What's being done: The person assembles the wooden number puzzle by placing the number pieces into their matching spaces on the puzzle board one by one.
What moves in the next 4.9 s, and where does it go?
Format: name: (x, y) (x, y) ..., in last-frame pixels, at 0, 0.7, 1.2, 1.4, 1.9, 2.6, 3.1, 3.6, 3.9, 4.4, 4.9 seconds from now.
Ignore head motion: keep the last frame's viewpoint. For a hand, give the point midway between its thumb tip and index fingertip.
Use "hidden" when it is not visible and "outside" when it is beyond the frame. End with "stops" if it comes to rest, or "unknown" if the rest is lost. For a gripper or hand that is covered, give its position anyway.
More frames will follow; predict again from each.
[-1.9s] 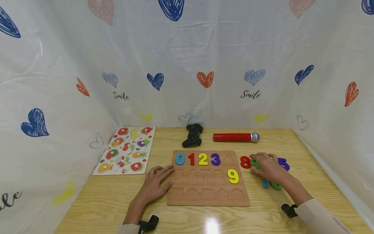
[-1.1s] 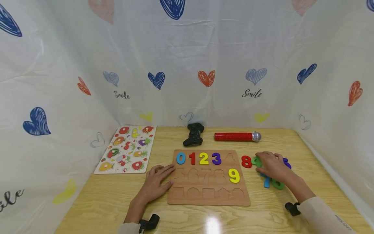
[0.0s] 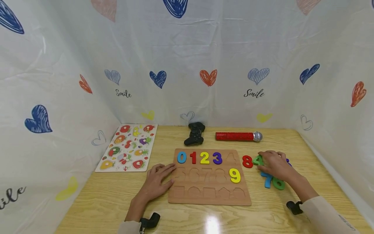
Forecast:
green number 4 piece: (258, 161) (254, 159) (251, 159) (249, 159) (246, 159) (241, 159) (239, 159) (236, 158) (234, 158) (232, 158) (230, 158)
right hand: (257, 162) (254, 161) (250, 160) (248, 160) (245, 160) (240, 161) (238, 160) (235, 160) (233, 160) (230, 160) (229, 159)

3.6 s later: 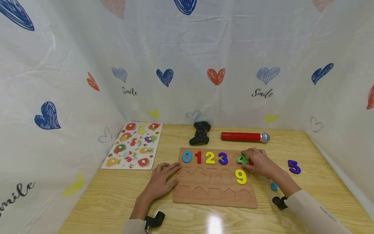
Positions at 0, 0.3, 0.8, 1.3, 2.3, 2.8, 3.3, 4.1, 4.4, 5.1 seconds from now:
right hand: (241, 161) (239, 161) (237, 161) (236, 160) (250, 162) (263, 164) (271, 165) (282, 168) (287, 167) (293, 168)

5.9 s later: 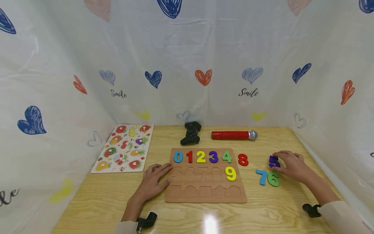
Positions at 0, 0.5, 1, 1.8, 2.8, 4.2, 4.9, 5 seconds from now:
purple number 5 piece: (274, 162) (268, 163) (260, 164) (247, 166) (230, 168) (206, 171) (197, 172) (196, 172)
right hand: (273, 164) (266, 165) (259, 167) (247, 168) (230, 170) (206, 172) (197, 174) (196, 174)

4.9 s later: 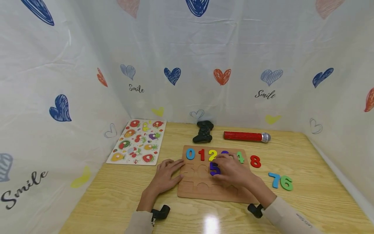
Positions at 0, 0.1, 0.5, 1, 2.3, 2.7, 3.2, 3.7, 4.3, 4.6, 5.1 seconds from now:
purple number 5 piece: (215, 169) (214, 169) (210, 169) (204, 170) (195, 169) (192, 169) stops
right hand: (211, 172) (210, 172) (206, 172) (200, 173) (190, 171) (187, 170) (185, 172) (186, 170) (201, 172) (207, 173) (218, 173)

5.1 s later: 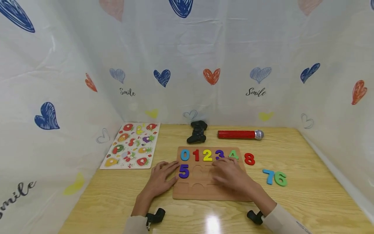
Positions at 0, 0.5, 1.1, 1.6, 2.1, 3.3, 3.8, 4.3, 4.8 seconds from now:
right hand: (211, 173) (217, 175) (226, 176) (233, 177) (240, 179) (257, 181) (264, 180) (273, 179) (279, 180)

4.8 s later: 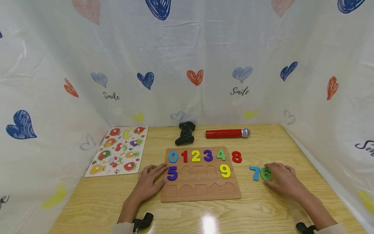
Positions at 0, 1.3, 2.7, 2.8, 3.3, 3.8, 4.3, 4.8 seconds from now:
green number 6 piece: (266, 174) (256, 171) (238, 171) (237, 171) (231, 171) (225, 171) (220, 171) (215, 172)
right hand: (264, 175) (256, 173) (238, 174) (236, 174) (231, 174) (225, 174) (219, 174) (214, 173)

